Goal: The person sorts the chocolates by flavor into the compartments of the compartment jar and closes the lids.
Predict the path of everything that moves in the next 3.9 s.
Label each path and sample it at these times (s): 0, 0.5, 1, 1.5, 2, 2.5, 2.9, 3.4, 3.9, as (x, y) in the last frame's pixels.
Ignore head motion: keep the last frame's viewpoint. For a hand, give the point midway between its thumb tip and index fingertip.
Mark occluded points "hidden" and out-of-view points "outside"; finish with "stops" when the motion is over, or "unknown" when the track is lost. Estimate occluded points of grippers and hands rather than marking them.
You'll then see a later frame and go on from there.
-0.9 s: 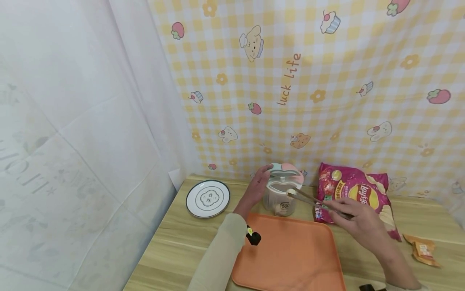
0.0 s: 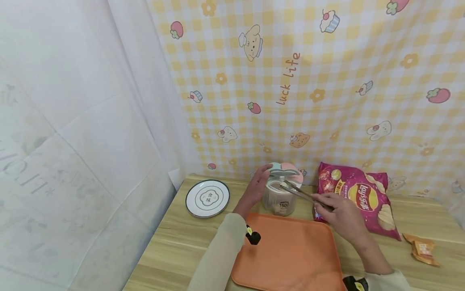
metal tongs: (311, 198) (311, 198) (309, 198) (308, 198) (310, 203) (320, 222) (327, 233) (332, 242) (333, 245)
right hand: (313, 203) (313, 202) (310, 202) (308, 202) (313, 209) (324, 230) (330, 240) (333, 249) (336, 253)

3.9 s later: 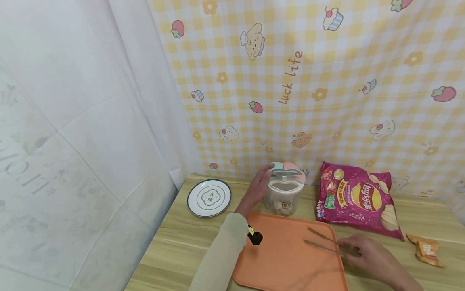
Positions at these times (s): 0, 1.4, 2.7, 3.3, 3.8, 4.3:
left hand: (270, 170) (271, 172) (270, 169) (272, 170) (276, 178) (276, 179)
right hand: (339, 253) (325, 212) (294, 171) (293, 173) (290, 177) (290, 179)

